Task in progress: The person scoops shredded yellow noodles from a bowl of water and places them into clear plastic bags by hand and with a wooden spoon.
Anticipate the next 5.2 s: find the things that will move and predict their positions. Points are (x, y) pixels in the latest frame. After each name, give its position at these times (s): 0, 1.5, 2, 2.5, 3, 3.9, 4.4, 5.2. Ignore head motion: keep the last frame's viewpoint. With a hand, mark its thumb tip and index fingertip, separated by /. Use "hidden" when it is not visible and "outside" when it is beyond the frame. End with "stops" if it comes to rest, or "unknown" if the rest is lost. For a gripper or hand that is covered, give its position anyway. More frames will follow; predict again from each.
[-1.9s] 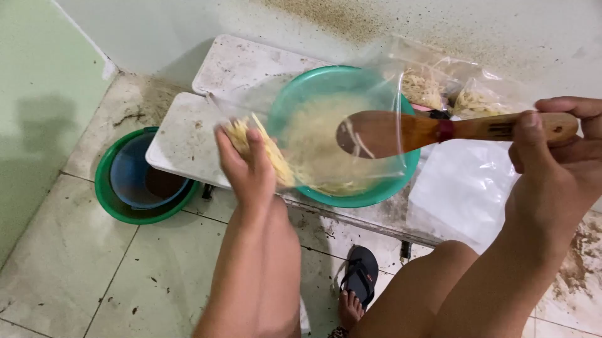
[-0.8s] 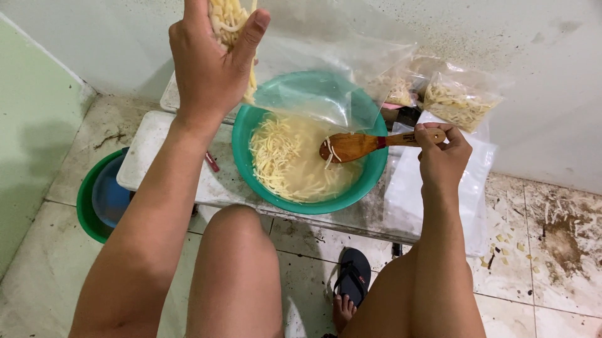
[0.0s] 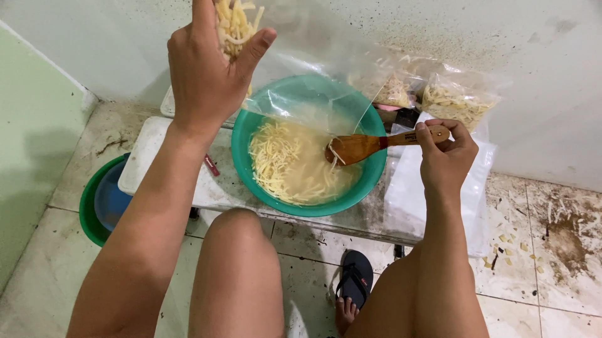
wooden spoon: (383, 143) (362, 124) (357, 128) (319, 172) (329, 160) (324, 170) (309, 166) (369, 135)
clear plastic bag with noodles: (296, 61) (223, 120) (117, 158) (119, 168) (123, 165) (124, 160) (129, 159) (130, 160)
left hand: (274, 38)/outside (157, 139)/(178, 138) (140, 151)/(179, 127) (171, 177)/(189, 154) (183, 173)/(195, 155) (179, 171)/(195, 154) (185, 172)/(199, 156) (178, 168)/(199, 158)
right hand: (420, 124)/(426, 126) (374, 134)/(378, 121) (379, 133)/(367, 133) (337, 175)/(325, 171) (349, 163)/(337, 157) (343, 167)/(333, 167) (326, 168)/(315, 166) (391, 150)/(377, 144)

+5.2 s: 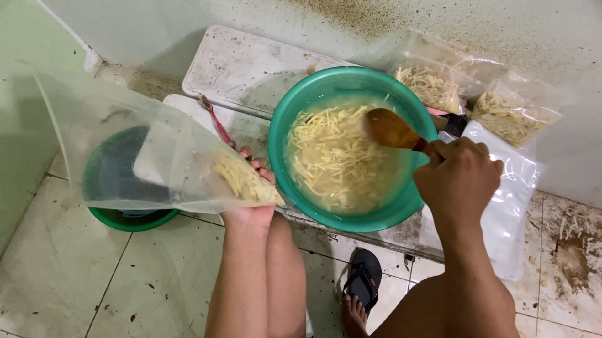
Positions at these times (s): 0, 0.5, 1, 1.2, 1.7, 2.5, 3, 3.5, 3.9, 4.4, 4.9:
wooden spoon: (420, 145) (425, 141) (420, 138) (401, 151) (379, 165) (357, 161) (381, 154) (413, 163) (387, 184) (385, 187) (376, 190)
clear plastic bag with noodles: (155, 150) (253, 117) (277, 120) (261, 112) (259, 116) (269, 161) (256, 134) (264, 136) (272, 126) (278, 132) (294, 140)
left hand: (207, 163)/(230, 153) (226, 157)/(231, 139) (246, 154)/(241, 140) (220, 146)/(236, 125) (207, 140)/(228, 123) (188, 199)/(208, 166) (200, 160)/(230, 152) (208, 150)/(236, 143) (220, 145)/(248, 140) (219, 151)/(245, 141) (229, 156)/(255, 155)
right hand: (445, 165)/(428, 155) (442, 151)/(460, 140) (464, 133)/(458, 134) (442, 133)/(432, 137) (422, 138)/(409, 150) (400, 146)/(391, 143) (427, 140)/(425, 140) (466, 147)/(465, 143) (439, 162)/(439, 146) (441, 166)/(426, 161) (432, 181)/(423, 172)

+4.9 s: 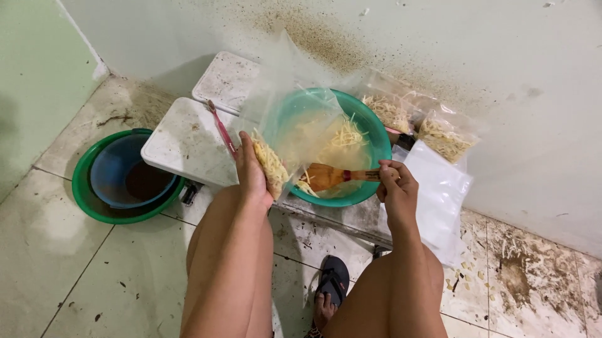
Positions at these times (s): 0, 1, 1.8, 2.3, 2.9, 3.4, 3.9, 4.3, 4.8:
wooden spoon: (346, 176) (387, 160) (381, 162) (382, 165) (386, 179) (383, 181) (384, 180) (384, 178) (428, 153)
clear plastic bag with noodles: (287, 127) (270, 122) (246, 115) (233, 117) (263, 137) (273, 132) (255, 136) (308, 173) (301, 136)
left hand: (239, 130)/(256, 139) (234, 127)/(254, 138) (227, 131)/(248, 128) (226, 141)/(251, 138) (239, 132)/(244, 130) (243, 136)/(260, 137) (227, 140)/(251, 137) (263, 160)/(262, 157) (247, 124)/(251, 133)
right hand: (386, 167)/(380, 162) (425, 171)/(418, 168) (422, 173)/(396, 171) (420, 179)/(393, 176) (422, 196)/(395, 191) (416, 201)/(388, 196) (412, 204)/(385, 196) (412, 203)/(401, 198) (477, 167)/(462, 167)

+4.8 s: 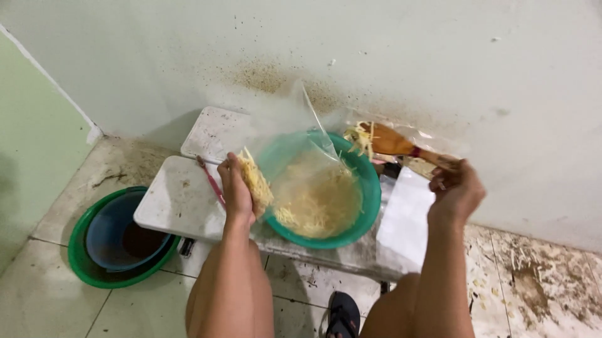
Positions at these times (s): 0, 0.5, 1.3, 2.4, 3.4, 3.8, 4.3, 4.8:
wooden spoon: (415, 152) (370, 170) (361, 180) (445, 142) (326, 147) (320, 156) (337, 150) (345, 157)
clear plastic bag with noodles: (285, 155) (258, 126) (283, 137) (309, 159) (323, 157) (316, 155) (314, 152) (313, 151)
left hand: (229, 153)/(236, 159) (212, 134)/(207, 139) (229, 141)/(236, 143) (255, 152)/(248, 152) (274, 154)/(261, 150) (259, 161)/(261, 153) (252, 157)/(259, 153) (251, 156)/(256, 149)
right hand: (465, 160)/(451, 162) (413, 154)/(396, 157) (397, 151)/(379, 160) (507, 136)/(493, 138) (379, 147)/(368, 139) (374, 160)/(367, 149) (396, 153)/(390, 145) (406, 159)/(396, 153)

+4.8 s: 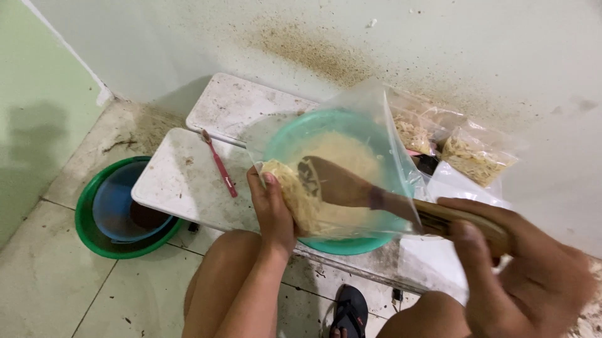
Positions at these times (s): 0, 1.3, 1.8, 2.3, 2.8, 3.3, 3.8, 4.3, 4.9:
wooden spoon: (378, 198) (383, 199) (418, 192) (501, 183) (455, 170) (400, 165) (398, 180) (393, 199) (377, 196)
clear plastic bag with noodles: (337, 174) (338, 174) (330, 170) (301, 156) (265, 144) (271, 144) (265, 147) (267, 149) (221, 135)
left hand: (265, 174)/(272, 163) (267, 172)/(276, 159) (258, 166)/(259, 149) (228, 163)/(221, 152) (213, 162)/(236, 146) (231, 147)/(240, 141) (230, 140)/(241, 143) (229, 145)/(248, 142) (226, 154)/(250, 144)
right hand: (462, 218)/(447, 203) (472, 201)/(453, 191) (521, 195)/(494, 187) (593, 198)/(564, 192) (520, 176)/(507, 177) (418, 175)/(422, 173) (417, 185)/(410, 186) (405, 203)/(407, 197) (397, 194)/(404, 177)

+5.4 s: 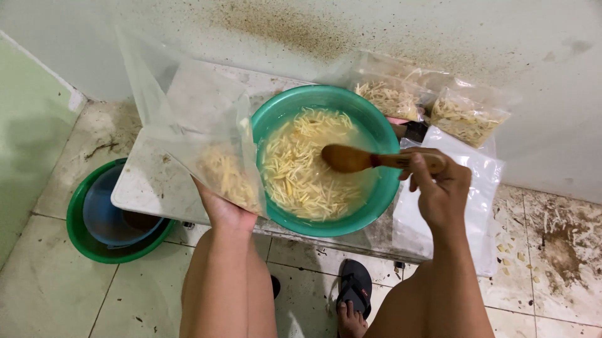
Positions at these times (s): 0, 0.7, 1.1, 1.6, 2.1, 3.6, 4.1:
wooden spoon: (375, 161) (377, 164) (355, 177) (364, 176) (380, 156) (398, 161) (368, 171)
left hand: (178, 153)/(213, 136) (180, 153)/(214, 136) (181, 154)/(215, 134) (180, 152)/(214, 134) (183, 154)/(215, 136) (193, 159)/(217, 134) (186, 153)/(218, 137)
right hand: (414, 153)/(402, 155) (414, 155)/(400, 158) (389, 162)/(376, 169) (406, 158)/(391, 164) (424, 143)/(409, 146) (451, 142)/(433, 151) (402, 151)/(396, 165)

